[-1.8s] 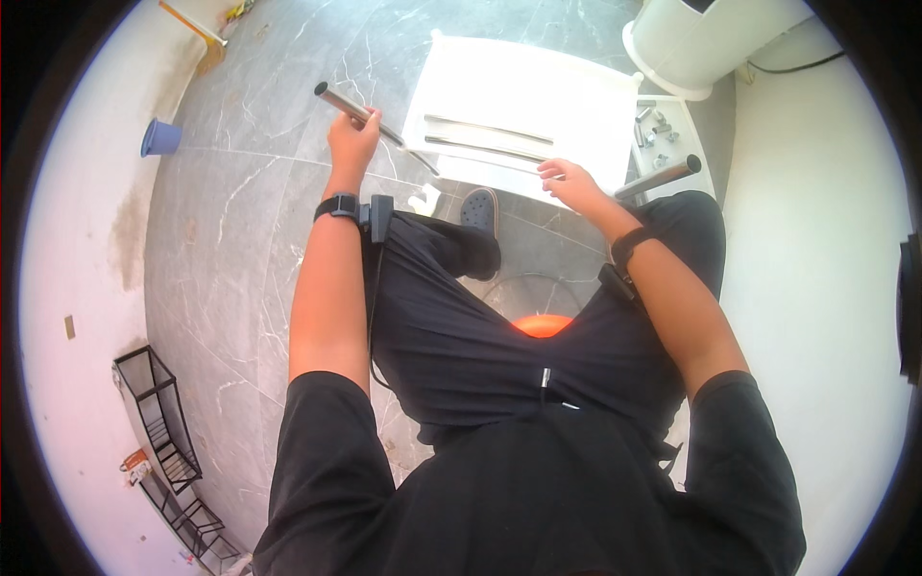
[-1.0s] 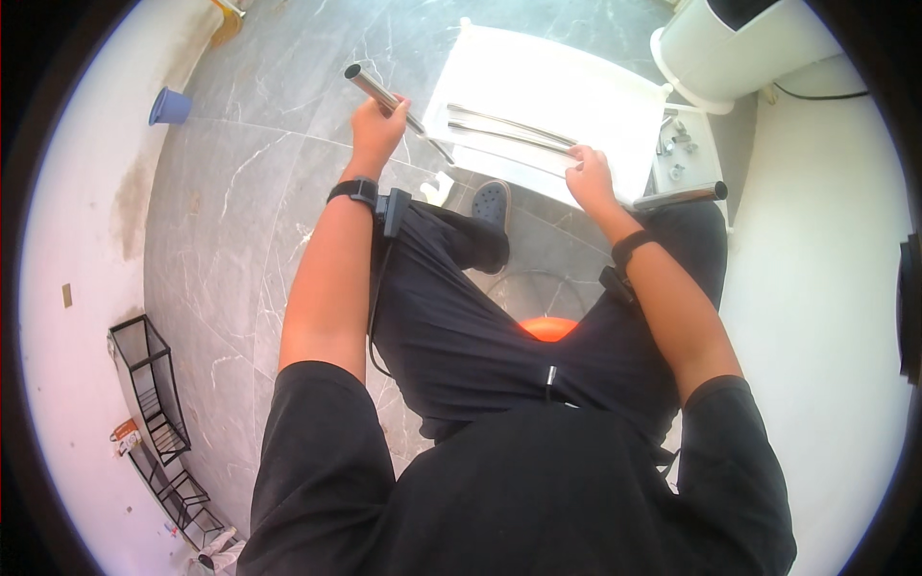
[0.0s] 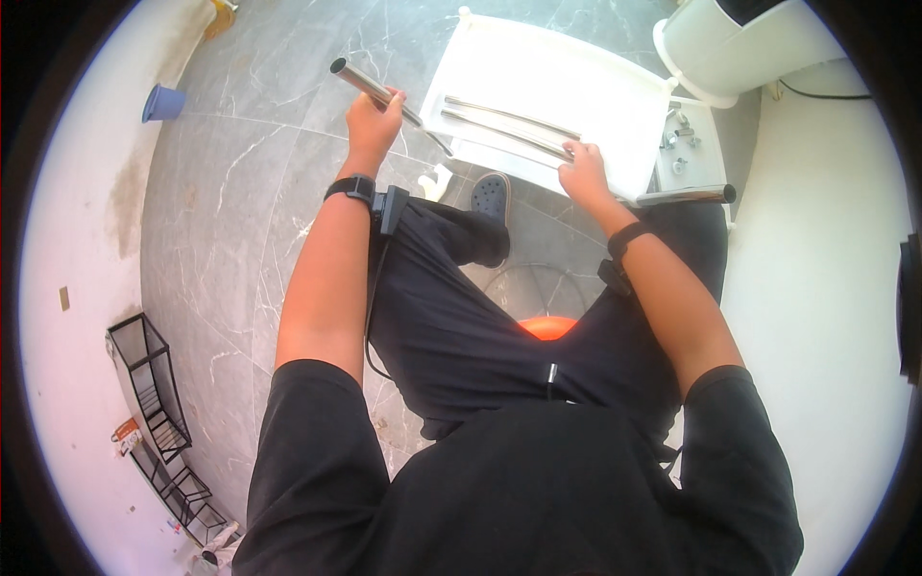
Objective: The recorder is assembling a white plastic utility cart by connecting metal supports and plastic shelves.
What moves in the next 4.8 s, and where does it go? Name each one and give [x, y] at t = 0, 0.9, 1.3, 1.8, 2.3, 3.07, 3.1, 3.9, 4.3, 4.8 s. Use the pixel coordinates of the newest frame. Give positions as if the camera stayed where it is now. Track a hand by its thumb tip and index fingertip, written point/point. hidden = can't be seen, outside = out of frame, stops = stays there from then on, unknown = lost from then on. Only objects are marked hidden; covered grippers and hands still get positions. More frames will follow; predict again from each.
left hand: [400, 93]/[398, 96] [405, 99]/[399, 97] [405, 96]/[399, 96] [404, 96]/[397, 95] [400, 93]/[399, 94] [402, 98]/[394, 98] [401, 99]/[393, 98] [400, 96]/[395, 99] [399, 95]/[394, 97] [412, 108]/[396, 107]

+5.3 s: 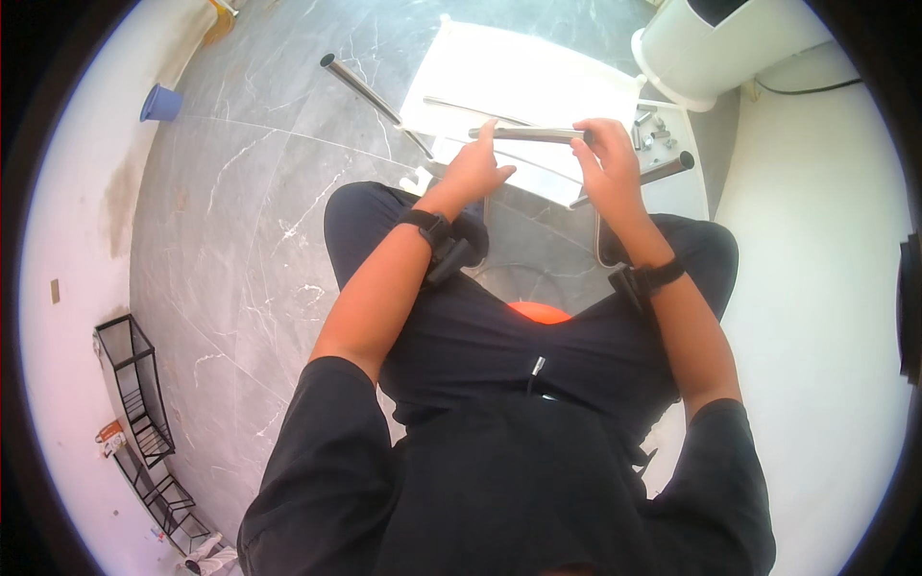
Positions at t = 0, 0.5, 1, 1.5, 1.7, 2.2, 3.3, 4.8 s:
long metal tube: [532, 134] [567, 186] [528, 171] [616, 74] [683, 78] [708, 80] [699, 43] [691, 47]
long metal tube: [477, 111] [477, 111] [477, 111] [477, 111] [477, 111] [477, 111] [477, 111] [527, 82]
left hand: [512, 169]/[494, 130] [522, 199]/[509, 187] [524, 202]/[513, 194] [572, 138]/[533, 149] [629, 120]/[591, 132] [658, 78]/[647, 119] [575, 99]/[575, 113] [514, 164]/[521, 149]
right hand: [576, 143]/[578, 126] [603, 173]/[606, 148] [559, 200]/[553, 165] [731, 171]/[724, 145] [742, 116]/[742, 92] [661, 85]/[663, 70] [669, 68]/[672, 77] [661, 70]/[665, 83]

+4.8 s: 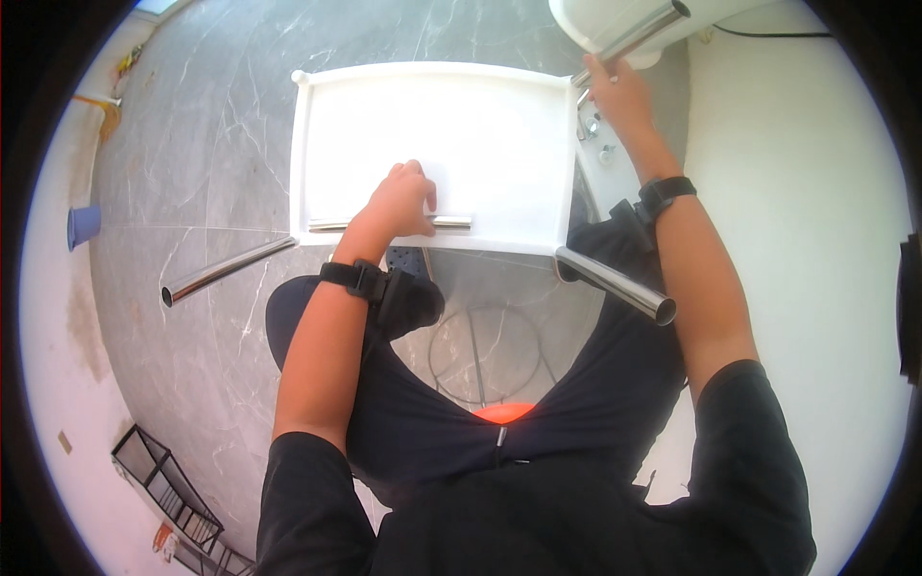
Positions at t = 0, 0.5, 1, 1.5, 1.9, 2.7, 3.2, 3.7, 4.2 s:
long metal tube: [390, 223] [392, 218] [391, 193] [440, 116] [447, 124] [399, 73] [239, 81] [247, 47] [251, 51]
left hand: [427, 227]/[430, 207] [428, 219]/[426, 212] [427, 191]/[429, 181] [447, 129]/[441, 106] [409, 76]/[395, 80] [384, 101]/[370, 99] [268, 55]/[282, 67] [276, 40]/[284, 54] [282, 48]/[291, 59]
right hand: [584, 58]/[591, 69] [586, 58]/[589, 69] [589, 57]/[594, 66] [586, 69]/[593, 72] [517, 140]/[514, 149] [569, 61]/[516, 72] [585, 75]/[574, 64] [589, 89]/[594, 89] [592, 76]/[605, 69]

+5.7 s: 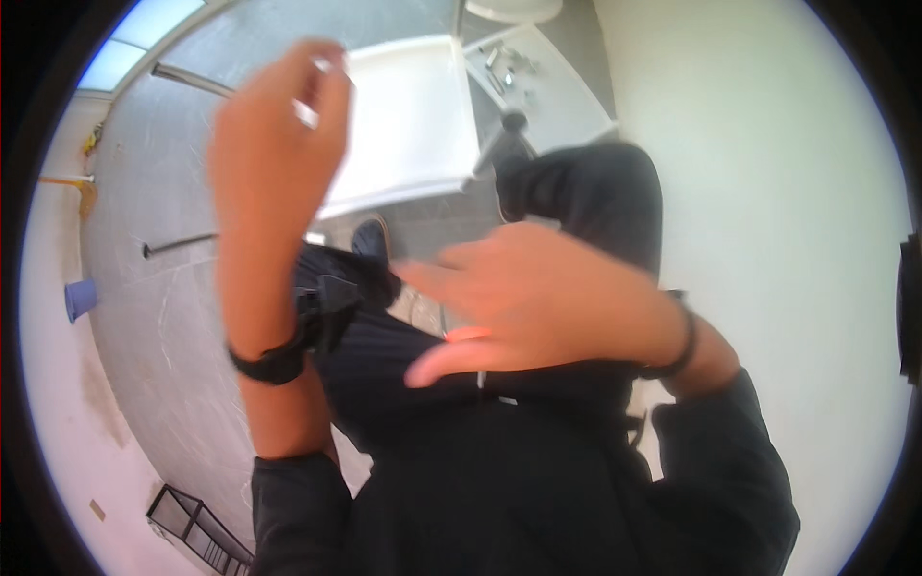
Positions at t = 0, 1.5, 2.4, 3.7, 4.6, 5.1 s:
white plastic shelf with small parts: [540, 89] [540, 89] [540, 89] [541, 114] [581, 101] [616, 94]
left hand: [335, 80]/[332, 55] [260, 365]/[232, 318] unknown
right hand: [437, 371]/[423, 274] outside/[277, 532] [498, 560]/[510, 525] [557, 185]/[559, 188] [603, 182]/[602, 173] [646, 198]/[650, 190]

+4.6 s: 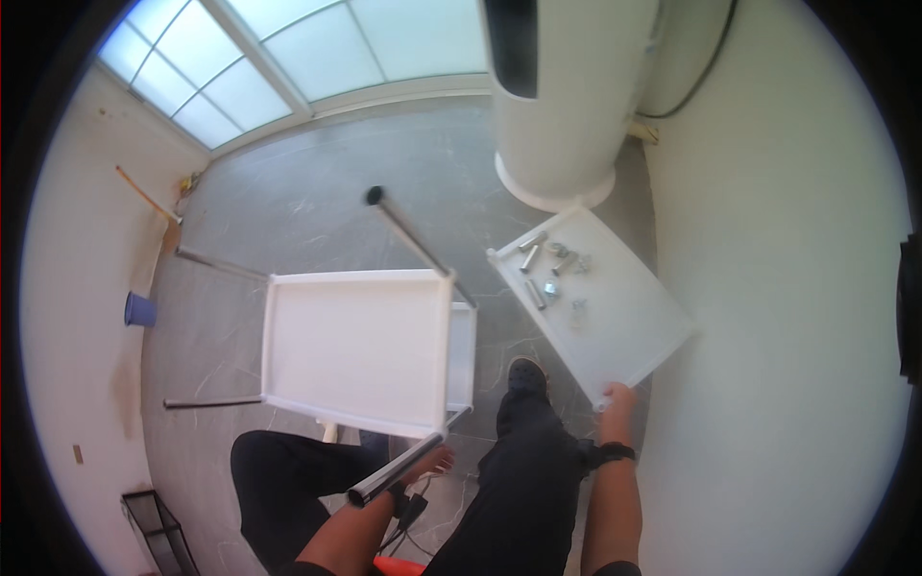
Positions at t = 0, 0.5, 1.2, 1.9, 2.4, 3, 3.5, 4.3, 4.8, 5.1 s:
white plastic shelf with small parts: [594, 300] [610, 299] [620, 366] [372, 385] [281, 311] [291, 291] [290, 296] [276, 322] stops
left hand: [444, 449]/[451, 456] [376, 441]/[389, 444] [279, 393]/[296, 387] [164, 369]/[181, 345] [164, 383]/[167, 374] [170, 388]/[189, 374] [176, 386]/[193, 380] [174, 389]/[185, 390] [174, 391]/[185, 388] [173, 391]/[184, 379]
right hand: [607, 392]/[611, 381] [629, 426]/[639, 414] [648, 544]/[654, 522] outside [328, 472]/[331, 449] [378, 377]/[387, 346] [380, 395]/[385, 356] [345, 429]/[350, 403] [353, 432]/[354, 390] [356, 433]/[357, 391]

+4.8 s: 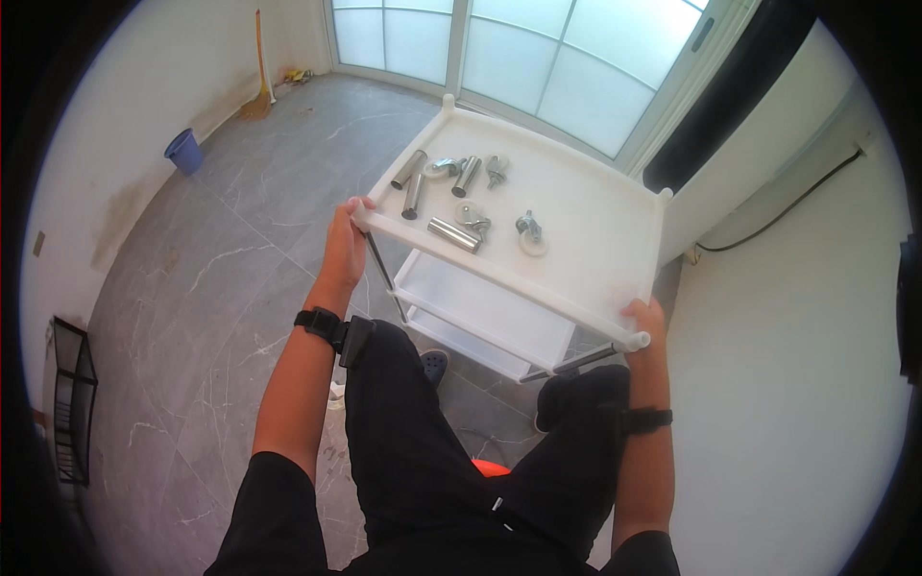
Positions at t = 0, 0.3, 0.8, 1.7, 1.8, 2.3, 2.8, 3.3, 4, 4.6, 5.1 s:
left hand: [351, 200]/[369, 207] [351, 200]/[370, 199] [343, 199]/[354, 192] [325, 196]/[338, 193] [327, 195]/[343, 190] [328, 200]/[350, 191] [343, 200]/[362, 192] [345, 205]/[365, 196] [351, 192]/[367, 192] [423, 141]/[436, 141] [474, 141]/[483, 128]
right hand: [626, 310]/[623, 287] [623, 312]/[620, 289] [615, 308]/[612, 289] [609, 298]/[600, 285] [608, 298]/[599, 286] [610, 298]/[591, 297] [622, 297]/[601, 298] [624, 301]/[603, 301] [634, 296]/[661, 270] [689, 242]/[695, 215] [589, 147]/[583, 141]

